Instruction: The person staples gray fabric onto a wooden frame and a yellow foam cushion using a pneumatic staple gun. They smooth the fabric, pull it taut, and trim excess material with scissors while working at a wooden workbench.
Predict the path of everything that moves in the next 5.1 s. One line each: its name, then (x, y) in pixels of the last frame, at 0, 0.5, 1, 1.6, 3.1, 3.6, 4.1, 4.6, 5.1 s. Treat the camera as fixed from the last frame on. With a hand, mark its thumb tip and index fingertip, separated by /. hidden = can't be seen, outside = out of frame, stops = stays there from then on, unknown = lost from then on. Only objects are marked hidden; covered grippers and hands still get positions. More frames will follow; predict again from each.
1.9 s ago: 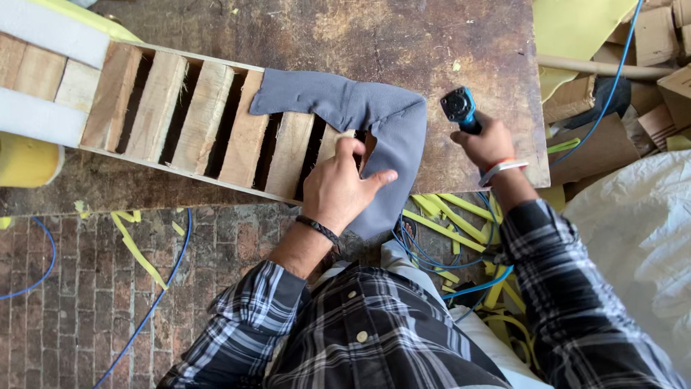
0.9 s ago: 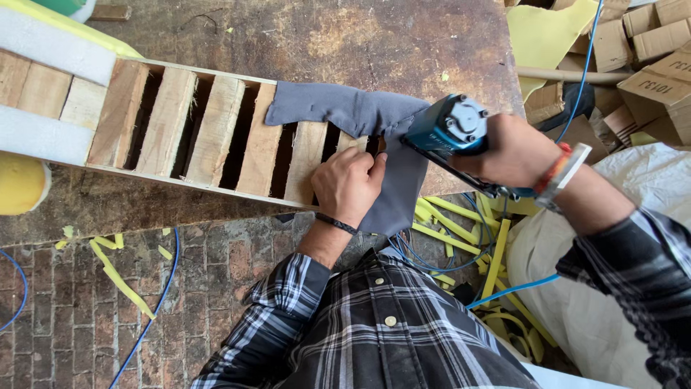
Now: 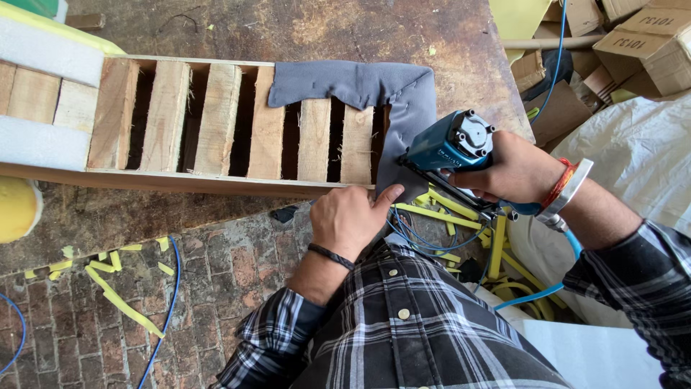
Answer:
blue pneumatic staple gun: (456, 151) (455, 159) (447, 196) (481, 208) (429, 264) (420, 253) (395, 247) (455, 262) (480, 206)
wooden frame with yellow foam padding: (164, 121) (164, 121) (164, 121) (164, 121) (164, 121) (164, 121) (164, 121) (164, 121) (116, 118)
gray tufted upholstery cover: (394, 95) (402, 99) (409, 98) (406, 105) (402, 97) stops
left hand: (397, 193)/(360, 219) (390, 202)/(385, 216) (393, 207)/(389, 217) (402, 219)/(405, 197) (403, 202)/(446, 181) (394, 201)/(445, 191) (387, 188)/(428, 170) (401, 210)/(415, 158) (361, 233)/(357, 184)
right hand: (450, 182)/(462, 180) (453, 192)/(465, 197) (435, 226)/(459, 233) (449, 218)/(462, 214) (404, 267)/(416, 259) (396, 261)/(408, 247) (374, 259)/(386, 247) (430, 269)/(440, 259) (451, 230)/(456, 230)

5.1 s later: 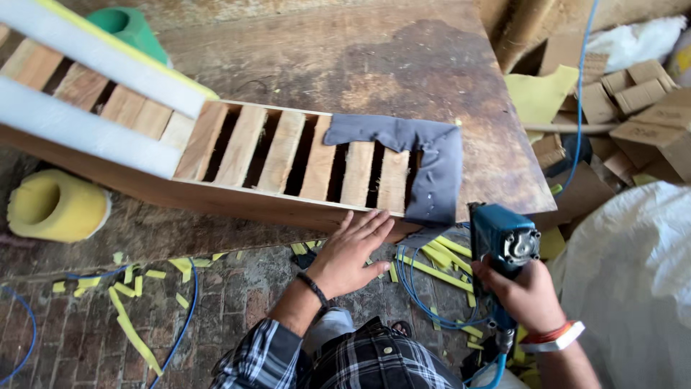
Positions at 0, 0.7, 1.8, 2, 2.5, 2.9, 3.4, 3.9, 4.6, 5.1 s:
blue pneumatic staple gun: (502, 246) (390, 126) (372, 124) (355, 131) (498, 153) (511, 181) (475, 157) (472, 140) (450, 164) (409, 164)
gray tufted upholstery cover: (421, 143) (421, 143) (421, 143) (421, 143) (421, 143) (446, 156) (428, 145) (419, 142) (429, 139) (438, 138)
left hand: (390, 263)/(390, 219) (327, 178)/(314, 157) (327, 182)/(316, 159) (329, 179)/(318, 158) (334, 181)/(323, 159) (440, 184)/(436, 165) (420, 174)/(416, 169) (391, 154)/(402, 142) (393, 154)/(406, 142) (392, 134)/(404, 136)
right hand: (475, 267)/(480, 269) (383, 140)/(397, 146) (392, 138)/(402, 135) (379, 141)/(389, 134) (496, 183)/(504, 177) (507, 213)/(518, 207) (483, 181)/(488, 175) (478, 166)/(494, 165) (458, 189)/(480, 189) (437, 183)/(456, 181)

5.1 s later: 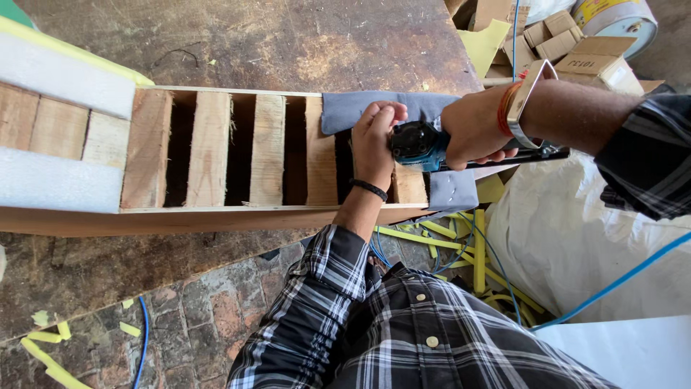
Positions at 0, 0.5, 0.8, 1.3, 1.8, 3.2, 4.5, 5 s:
blue pneumatic staple gun: (423, 146) (417, 152) (420, 175) (423, 177) (460, 156) (460, 123) hidden hidden
wooden frame with yellow foam padding: (162, 151) (162, 151) (162, 151) (162, 151) (162, 151) (154, 141) (121, 208) (107, 204)
gray tufted upholstery cover: (421, 108) (412, 115) (410, 117) (419, 120) (418, 118) (399, 119) (298, 107) (259, 174)
left hand: (388, 110)/(402, 112) (381, 109)/(401, 117) (386, 109)/(404, 118) (389, 114)/(405, 122) (388, 116)/(402, 123) (317, 129)/(266, 115) (233, 243)/(179, 263) outside
right hand: (462, 166)/(484, 162) (459, 174)/(479, 171) (464, 195)/(480, 194) (467, 202)/(484, 200) (476, 191)/(506, 193) (427, 96)/(397, 103) (345, 133)/(341, 120) (224, 263)/(194, 236)

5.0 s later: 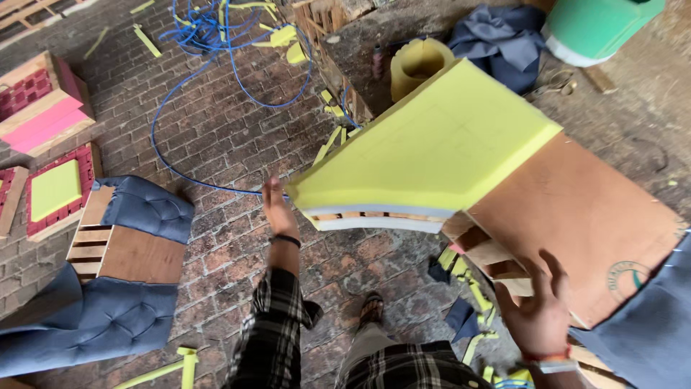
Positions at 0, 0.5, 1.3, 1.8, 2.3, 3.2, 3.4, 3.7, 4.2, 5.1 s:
wooden frame with yellow foam padding: (513, 184) (558, 198) (609, 221) (568, 227) stops
large pleated gray fabric piece: (497, 43) (497, 43) (497, 43) (497, 43) (497, 43) (507, 50) (500, 47) (491, 38) (472, 47) (466, 61)
left hand: (274, 177)/(278, 171) (326, 192)/(347, 189) (382, 187)/(393, 193) (358, 143)/(366, 149) (395, 91)/(402, 93) (463, 60)/(471, 49) (464, 29)/(461, 34) (436, 25)/(438, 36) (410, 20)/(421, 31) (397, 37)/(407, 46)
right hand: (500, 288)/(522, 260) (569, 260)/(573, 245) (513, 160)/(570, 130) (502, 169)/(552, 159) (522, 111)/(549, 112) (481, 81)/(481, 82) (490, 81)/(491, 79) (506, 53)/(512, 45) (459, 63)/(473, 62) (484, 48)/(488, 66)

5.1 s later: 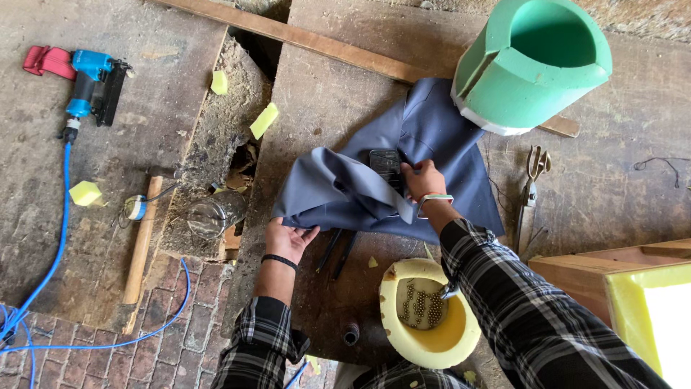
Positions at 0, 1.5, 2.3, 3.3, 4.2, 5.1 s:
large pleated gray fabric piece: (389, 178) (393, 185) (411, 170) (258, 99) (330, 163) (517, 98)
black smartphone: (385, 171) (483, 286) (528, 102) (452, 197) (450, 157) hidden
green foam container: (531, 65) (531, 65) (541, 54) (470, 138) (476, 184) (476, 184)
yellow foam container of tacks: (429, 313) (423, 276) (417, 287) stops
left hand: (282, 211)/(298, 204) (396, 255)/(390, 236) (345, 180)/(333, 169) (232, 96)/(219, 73) (306, 161)/(291, 138) (540, 196)/(486, 143)
right hand: (402, 159)/(415, 164) (479, 284)/(471, 249) (504, 108)/(531, 62) (438, 204)/(450, 155) (442, 178)/(459, 155) (506, 298)/(559, 226)

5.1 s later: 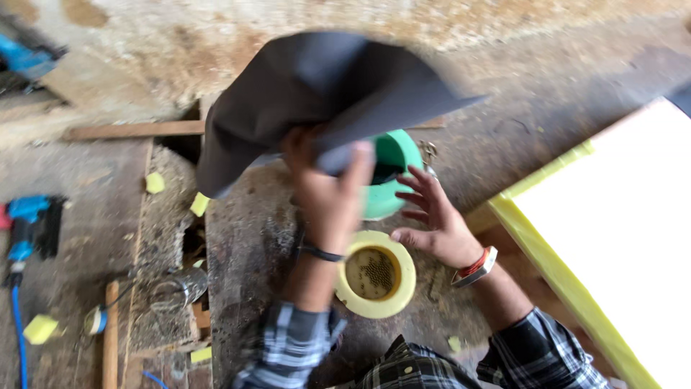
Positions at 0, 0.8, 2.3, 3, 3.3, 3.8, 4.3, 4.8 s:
wooden frame with yellow foam padding: (610, 232) (610, 232) (610, 232) (663, 246) (640, 231) (662, 184) (645, 177) (589, 182)
large pleated gray fabric piece: (318, 97) outside (576, 282) (588, 310) (593, 318) (688, 297) outside (673, 303)
left hand: (361, 146)/(320, 130) (576, 324)/(556, 278) (514, 221)/(486, 186) (523, 260)/(491, 238) (515, 303)/(485, 283) (624, 317)/(579, 303) (659, 267)/(610, 247) (609, 285)/(572, 275)
right hand: (401, 234)/(414, 173) outside outside outside outside outside outside outside

